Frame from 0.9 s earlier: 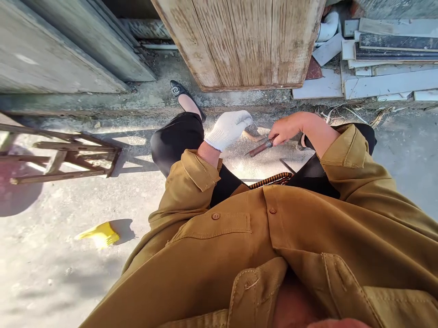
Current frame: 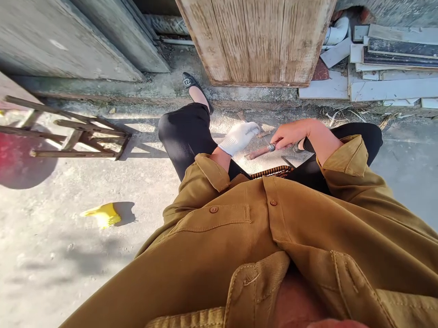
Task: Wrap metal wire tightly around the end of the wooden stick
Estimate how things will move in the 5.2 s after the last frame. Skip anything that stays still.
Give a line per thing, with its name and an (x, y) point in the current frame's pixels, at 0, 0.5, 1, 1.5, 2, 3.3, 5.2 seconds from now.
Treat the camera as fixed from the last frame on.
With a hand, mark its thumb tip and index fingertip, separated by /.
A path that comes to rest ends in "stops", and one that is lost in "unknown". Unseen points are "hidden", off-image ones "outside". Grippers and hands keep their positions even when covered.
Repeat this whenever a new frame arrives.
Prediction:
long brown wooden stick: (276, 146) (285, 115) (278, 112) (278, 145) (285, 110) (278, 126) (285, 112)
thin metal wire: (271, 148) (280, 114) (273, 111) (274, 147) (281, 109) (273, 126) (281, 111)
short curved piece of wood: (264, 134) hidden hidden hidden hidden hidden (251, 154)
left hand: (257, 132)/(259, 135) (265, 136)/(270, 138) (263, 132)/(266, 137) (261, 131)/(263, 135) (268, 138)/(267, 143) (262, 133)/(264, 137) (264, 133)/(266, 137)
right hand: (279, 148)/(283, 148) (284, 117)/(287, 121) (273, 122)/(279, 126) (281, 147)/(288, 147) (283, 115)/(286, 118) (273, 132)/(279, 136) (283, 116)/(289, 119)

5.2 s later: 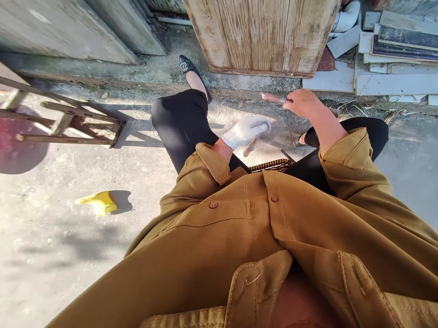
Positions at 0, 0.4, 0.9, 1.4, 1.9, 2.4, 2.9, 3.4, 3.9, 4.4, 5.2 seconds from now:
long brown wooden stick: (287, 103) (281, 122) (287, 121) (279, 111) (278, 134) (285, 95) (282, 93) (280, 137) (293, 85) (292, 121) (284, 85)
thin metal wire: (283, 102) (275, 123) (282, 122) (273, 110) (273, 135) (281, 93) (277, 91) (276, 139) (289, 83) (286, 122) (279, 79)
short curved piece of wood: (250, 147) (253, 143) (256, 148) (256, 144) (256, 135) (260, 148) (262, 149) (264, 141) (262, 146) (263, 145) (258, 146)
left hand: (264, 125)/(265, 129) (258, 115)/(257, 120) (264, 127)/(265, 131) (261, 119)/(260, 124) (256, 118)/(258, 122) (266, 129)/(266, 134) (270, 127)/(269, 131) (262, 124)/(262, 128) (275, 129)/(269, 135) (262, 117)/(260, 121) (261, 115)/(265, 118)
right hand: (284, 108)/(290, 111) (278, 126)/(285, 129) (284, 126)/(291, 126) (277, 115)/(283, 120) (279, 138)/(285, 138) (281, 101)/(287, 103) (275, 96)/(285, 103) (282, 139)/(288, 139) (283, 88)/(295, 94) (284, 125)/(286, 121) (272, 88)/(281, 94)

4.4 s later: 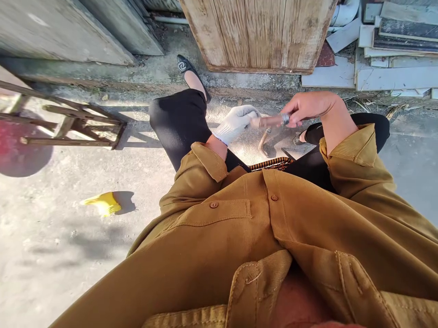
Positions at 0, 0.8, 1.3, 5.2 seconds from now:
long brown wooden stick: (290, 118) (281, 81) (285, 112) (276, 124)
thin metal wire: (285, 119) (276, 76) (277, 114) (270, 126)
right hand: (282, 123)/(284, 118) (270, 85)/(279, 91) (280, 118)/(282, 115) (274, 132)/(282, 131)

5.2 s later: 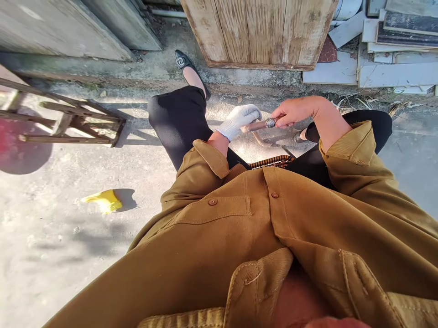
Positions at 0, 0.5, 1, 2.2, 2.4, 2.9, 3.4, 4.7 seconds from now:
long brown wooden stick: (276, 121) (291, 84) (279, 101) (287, 75) (290, 94) (281, 130) (289, 82) (287, 122)
thin metal wire: (270, 123) (288, 81) (272, 101) (282, 68) (285, 91) (276, 132) (285, 78) (281, 124)
short curved piece of wood: hidden (261, 141) (251, 138) hidden hidden (249, 139) hidden (254, 146)
right hand: (275, 129)/(283, 128) (288, 88)/(290, 92) (274, 104)/(277, 104) (276, 79)/(277, 89) (285, 96)/(287, 98) (284, 135)/(288, 135) (285, 88)/(286, 93) (286, 126)/(287, 127)

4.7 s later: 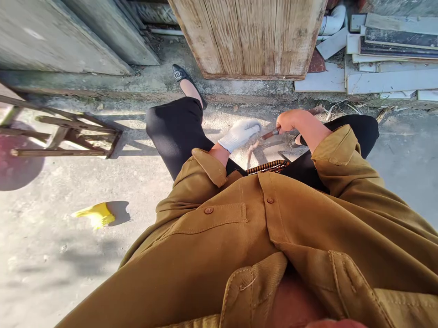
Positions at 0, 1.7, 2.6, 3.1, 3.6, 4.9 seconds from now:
long brown wooden stick: (282, 128) (278, 102) (288, 87) (272, 121) (283, 104) (272, 130)
thin metal wire: (276, 131) (273, 99) (284, 83) (266, 122) (276, 104) (267, 132)
short curved piece of wood: (250, 153) (240, 153) (243, 150) (249, 145) (251, 144) (247, 148)
left hand: (259, 129)/(259, 133) (265, 134)/(264, 138) (268, 131)/(263, 136) (246, 114)/(248, 120) (255, 123)/(256, 128) (251, 118)/(253, 123)
right hand: (281, 132)/(283, 133) (274, 107)/(276, 111) (285, 91)/(288, 96) (270, 132)/(274, 131) (281, 110)/(284, 112) (274, 136)/(277, 136)

